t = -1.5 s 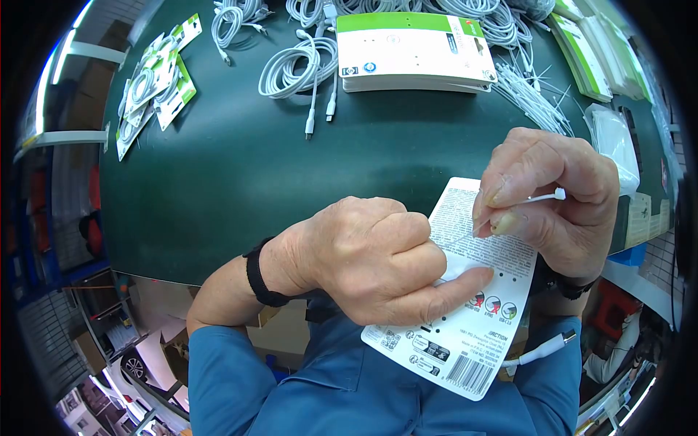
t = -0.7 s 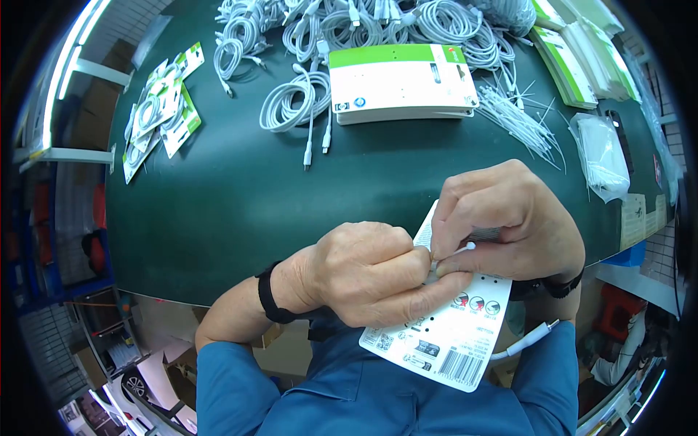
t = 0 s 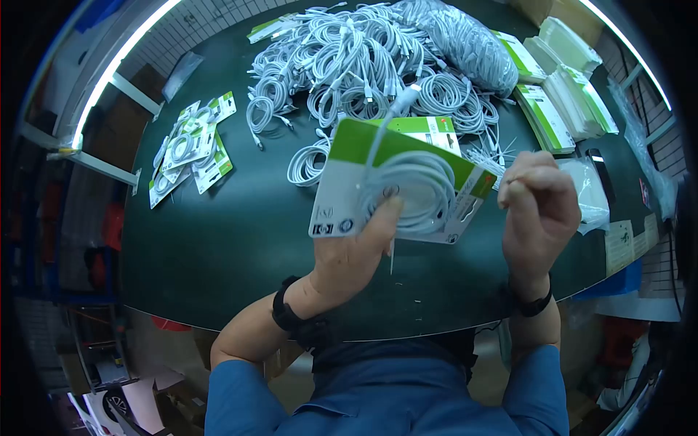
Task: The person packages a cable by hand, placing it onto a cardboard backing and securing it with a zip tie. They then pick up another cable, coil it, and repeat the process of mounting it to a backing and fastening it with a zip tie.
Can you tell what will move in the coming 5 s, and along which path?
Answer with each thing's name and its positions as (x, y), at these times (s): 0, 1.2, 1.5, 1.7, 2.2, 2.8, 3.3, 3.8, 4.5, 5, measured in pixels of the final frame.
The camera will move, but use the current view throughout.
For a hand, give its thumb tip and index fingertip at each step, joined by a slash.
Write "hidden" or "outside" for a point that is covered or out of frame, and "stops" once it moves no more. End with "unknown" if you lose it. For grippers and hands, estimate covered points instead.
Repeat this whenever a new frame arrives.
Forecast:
green and white cardboard backing card: (399, 182) (418, 141) (424, 147) (423, 152) (420, 147) (419, 148) (420, 149) (431, 160) (430, 155) (431, 152)
coiled white USB cable: (407, 193) (420, 143) (427, 149) (429, 152) (425, 150) (424, 152) (423, 154) (435, 164) stops
white zip tie: (392, 256) (418, 232) (429, 231) (431, 231) (425, 231) (424, 242) (424, 246) (454, 174) (435, 201) (436, 218)
left hand: (398, 207)/(392, 190) (411, 152)/(401, 131) (417, 162)/(405, 137) (418, 167)/(398, 135) (415, 158)/(398, 131) (415, 162)/(399, 133) (415, 160)/(401, 135) (426, 173)/(419, 156) (424, 168)/(418, 152) (425, 169)/(417, 149)
right hand: (497, 190)/(513, 180) (423, 224)/(421, 211) (433, 219)/(427, 206) (434, 218)/(430, 204) (428, 226)/(430, 209) (417, 237)/(422, 220) (417, 241)/(422, 224) (441, 180)/(462, 180) (442, 217)/(432, 204) (441, 220)/(443, 213)

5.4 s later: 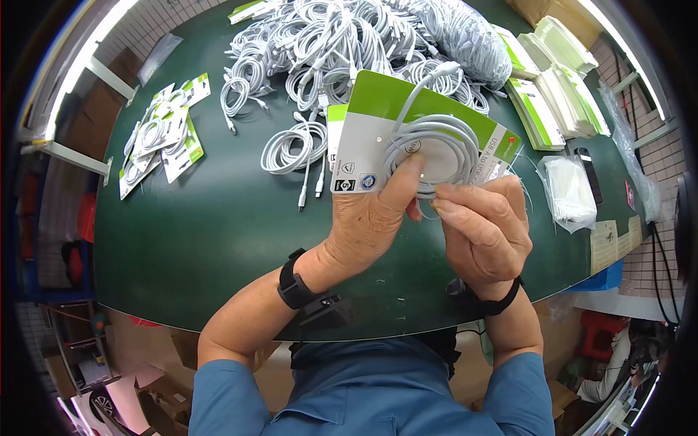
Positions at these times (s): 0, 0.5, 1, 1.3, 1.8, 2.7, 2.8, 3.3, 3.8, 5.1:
green and white cardboard backing card: (424, 141) (424, 147) (426, 151) (428, 146) (453, 169) (450, 180) (451, 184) (460, 171) (459, 177) (402, 196)
coiled white USB cable: (430, 155) (433, 155) (429, 154) (431, 149) (452, 190) (449, 179) (449, 179) (460, 173) (457, 172) (393, 209)
left hand: (419, 162)/(413, 142) (426, 176)/(425, 163) (417, 178)/(424, 164) (418, 173)/(424, 157) (441, 183)/(438, 164) (447, 186)/(442, 170) (446, 184)/(444, 169) (464, 218)/(460, 174) (456, 195)/(454, 175) (394, 214)/(389, 186)
right hand: (431, 208)/(441, 203) (436, 192)/(437, 186) (434, 194)/(432, 184) (440, 195)/(445, 186) (473, 213)/(465, 191) (448, 222)/(439, 192) (442, 226)/(432, 189) (441, 213)/(433, 176) (457, 215)/(450, 179) (461, 189)/(443, 164)

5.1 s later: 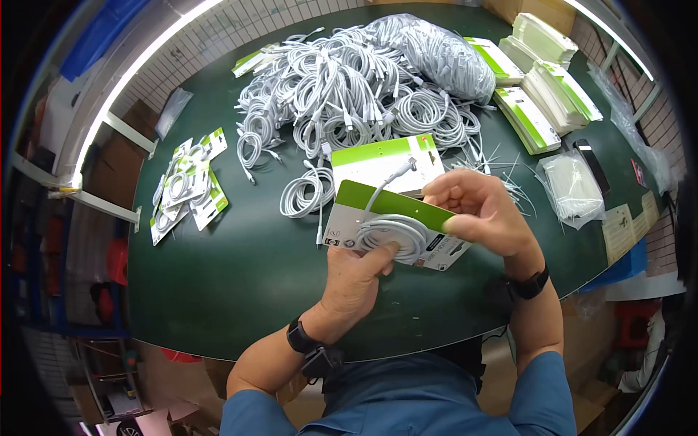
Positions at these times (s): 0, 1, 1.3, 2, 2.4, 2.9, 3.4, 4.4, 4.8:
green and white cardboard backing card: (397, 226) (399, 235) (400, 230) (403, 228) (402, 229) (415, 233) (414, 236) (429, 253) (432, 255)
coiled white USB cable: (393, 238) (407, 243) (409, 240) (410, 234) (409, 236) (414, 241) (414, 244) (429, 260) (432, 262)
white zip tie: hidden hidden hidden (403, 211) (402, 213) (405, 216) (405, 217) (422, 232) (425, 235)
white zip tie: hidden hidden hidden hidden hidden hidden (488, 232) (449, 200) (442, 209)
left hand: (394, 242)/(387, 218) (386, 242)/(402, 201) (388, 237)/(407, 207) (390, 234)/(400, 224) (388, 238)/(400, 228) (392, 246)/(401, 236) (391, 245)/(400, 238) (409, 263)/(417, 256) (411, 266)/(419, 257)
right hand: (445, 212)/(427, 192) (423, 234)/(423, 215) (428, 232)/(436, 221) (430, 232)/(438, 223) (429, 231)/(436, 222) (476, 200)/(485, 195) (476, 198)/(484, 194) (447, 194)/(445, 201) (442, 196)/(440, 200)

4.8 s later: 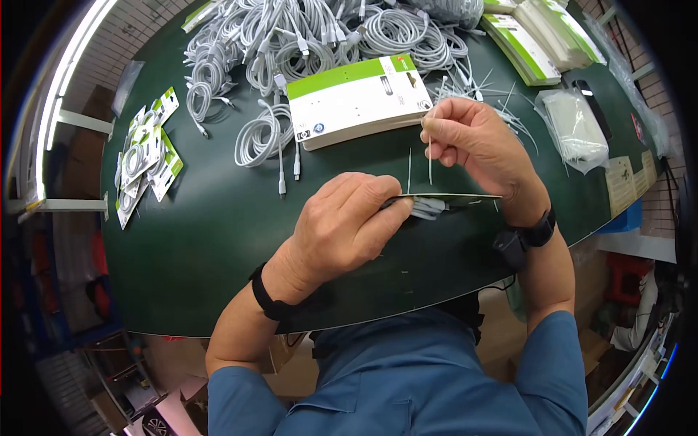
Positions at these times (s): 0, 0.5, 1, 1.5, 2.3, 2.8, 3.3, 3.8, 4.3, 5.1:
green and white cardboard backing card: (420, 198) (424, 197) (423, 197) (423, 198) (421, 204) (421, 206) (422, 206) (423, 200) (421, 196) (403, 228)
coiled white USB cable: (421, 208) (422, 207) (420, 208) (420, 208) (421, 215) (421, 216) (422, 215) (424, 212) (421, 208) (396, 233)
white zip tie: (409, 172) (412, 176) (411, 179) (412, 180) (411, 185) (411, 190) (411, 191) hidden hidden hidden
white zip tie: (430, 140) (419, 147) (415, 148) (416, 147) (417, 151) (415, 153) (416, 156) (417, 199) (415, 210) (391, 163)
left hand: (394, 213)/(403, 202) (392, 208)/(401, 202) (390, 206)/(400, 202) (392, 206)/(398, 204) (394, 215)/(399, 212) (396, 216)/(400, 212) (395, 215)/(400, 212) (391, 207)/(402, 205) (391, 203)/(398, 205) (369, 216)/(375, 204)
right hand: (428, 122)/(426, 127) (412, 141)/(412, 142) (407, 148)/(411, 149) (408, 149)/(410, 151) (413, 143)/(413, 147) (411, 149)/(410, 152) (408, 162)/(409, 162) (412, 163)/(411, 181) (411, 177)/(397, 180) (435, 136)/(419, 124)

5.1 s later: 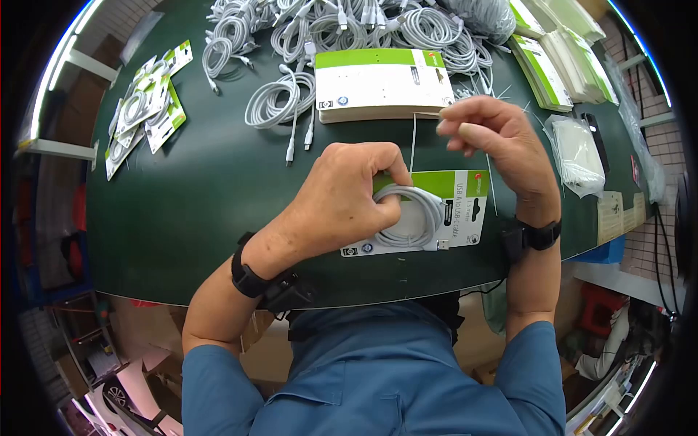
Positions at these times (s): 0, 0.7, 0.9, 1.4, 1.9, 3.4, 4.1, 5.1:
green and white cardboard backing card: (414, 213) (393, 195) (395, 195) (400, 199) (399, 205) (397, 198) (396, 194) (391, 200)
coiled white USB cable: (407, 216) (395, 194) (394, 197) (400, 198) (400, 202) (393, 198) (391, 194) (386, 200)
white zip tie: (413, 147) (372, 124) (393, 136) (398, 145) (399, 150) (408, 193) (404, 179) (390, 171)
left hand: (383, 195)/(390, 184) (377, 179)/(381, 167) (378, 180)/(380, 168) (382, 180)/(380, 167) (382, 182)/(382, 173) (380, 179)/(393, 168) (370, 177)/(391, 162) (387, 182)/(392, 169)
right hand: (460, 130)/(445, 117) (415, 179)/(393, 143) (405, 167)/(395, 127) (396, 151)/(401, 149) (395, 142)/(401, 139) (415, 208)/(400, 195) (417, 197)/(410, 195) (404, 196)/(379, 180)

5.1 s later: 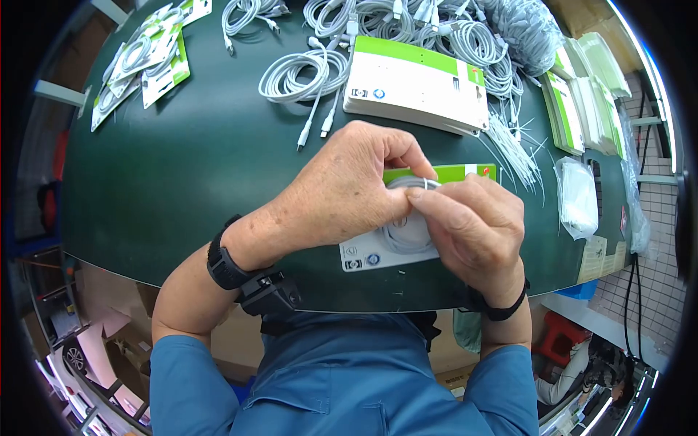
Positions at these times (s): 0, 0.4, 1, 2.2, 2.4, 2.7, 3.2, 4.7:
green and white cardboard backing card: (417, 216) (429, 204) (460, 203) (445, 221) (451, 180) (465, 117) (482, 118) (492, 132)
coiled white USB cable: (411, 215) (420, 206) (436, 209) (456, 231) (449, 194) (443, 140) (474, 131) (482, 158)
white zip tie: hidden hidden hidden (444, 168) (439, 126) hidden hidden hidden
white zip tie: (425, 186) (417, 180) (415, 178) (445, 170) (448, 137) hidden hidden hidden
left hand: (417, 196)/(424, 183) (414, 185)/(423, 174) (430, 188)/(439, 167) (421, 229)/(449, 221) (406, 179)/(447, 161) (432, 122)/(418, 64) (472, 171)/(507, 137) (475, 135)/(458, 86)
right hand: (430, 214)/(416, 195) (494, 179)/(515, 149) (444, 227)/(443, 170) (459, 170)/(462, 169) (503, 130)/(489, 122) (479, 156)/(463, 108) (496, 140)/(475, 113) (526, 141)/(501, 113)

